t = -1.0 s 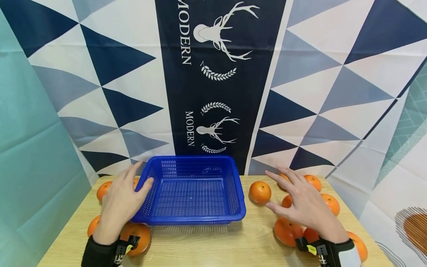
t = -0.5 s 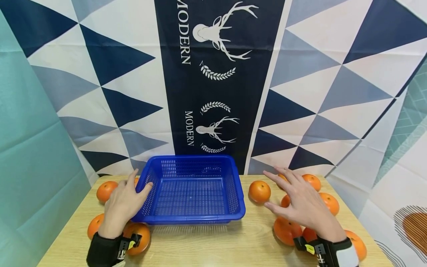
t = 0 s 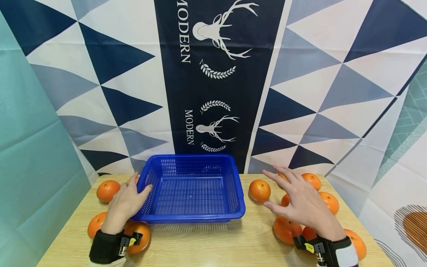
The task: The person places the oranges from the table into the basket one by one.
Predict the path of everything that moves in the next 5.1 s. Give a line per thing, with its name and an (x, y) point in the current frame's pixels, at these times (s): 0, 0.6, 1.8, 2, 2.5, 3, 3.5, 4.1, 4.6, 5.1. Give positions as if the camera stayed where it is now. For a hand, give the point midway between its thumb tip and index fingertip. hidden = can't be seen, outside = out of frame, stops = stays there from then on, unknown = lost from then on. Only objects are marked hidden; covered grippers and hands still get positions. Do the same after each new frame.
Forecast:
right hand: (272, 188) (272, 188) (272, 187) (271, 187) (273, 188) (271, 182) (260, 178) (255, 185) (258, 191) (260, 196)

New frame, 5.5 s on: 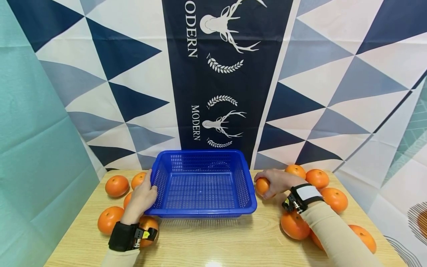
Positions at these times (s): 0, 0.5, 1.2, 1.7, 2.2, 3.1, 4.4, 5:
orange: (264, 186) (264, 173) (258, 161) (238, 159) (213, 164) (186, 170) (173, 172) (171, 176)
right hand: (267, 191) (267, 177) (260, 165) (241, 162) (217, 168) (190, 173) (178, 174) (176, 177)

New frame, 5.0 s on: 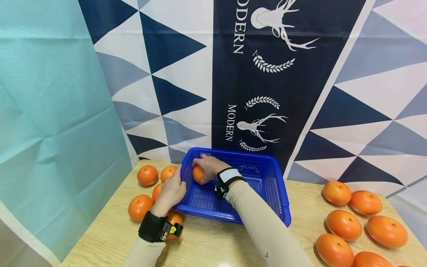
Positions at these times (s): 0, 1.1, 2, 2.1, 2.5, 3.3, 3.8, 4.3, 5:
right hand: (203, 175) (203, 175) (208, 166) (208, 166) (216, 166) (253, 162) (264, 161) (280, 161) (318, 173)

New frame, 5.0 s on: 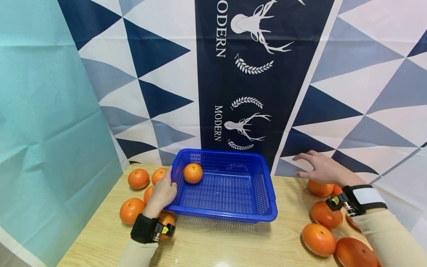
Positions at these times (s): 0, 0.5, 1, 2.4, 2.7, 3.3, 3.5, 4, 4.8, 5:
orange: (320, 186) (320, 186) (320, 186) (317, 184) (317, 185) (316, 184) (316, 184) (315, 178) (313, 175) (310, 173)
right hand: (301, 168) (307, 172) (316, 176) (318, 187) (317, 188) (316, 189) (316, 187) (316, 183) (317, 183) (327, 195)

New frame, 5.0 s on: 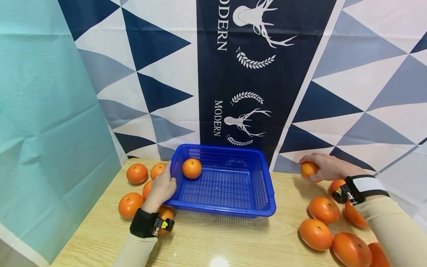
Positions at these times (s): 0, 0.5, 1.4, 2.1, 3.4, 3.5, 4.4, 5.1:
orange: (310, 170) (298, 168) (276, 171) (254, 170) (219, 172) (217, 172) (213, 168) (210, 170)
right hand: (326, 191) (297, 172) (278, 177) (256, 175) (221, 176) (219, 176) (216, 171) (212, 173)

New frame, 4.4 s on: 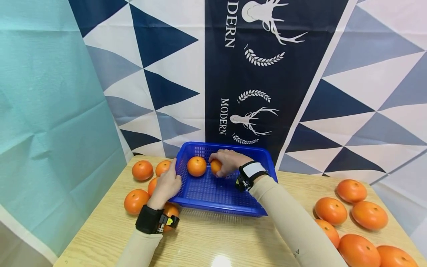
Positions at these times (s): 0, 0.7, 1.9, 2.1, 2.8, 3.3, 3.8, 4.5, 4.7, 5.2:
right hand: (220, 169) (217, 171) (215, 170) (216, 169) (217, 168) (222, 166) (229, 164) (258, 165) (265, 170) (286, 188)

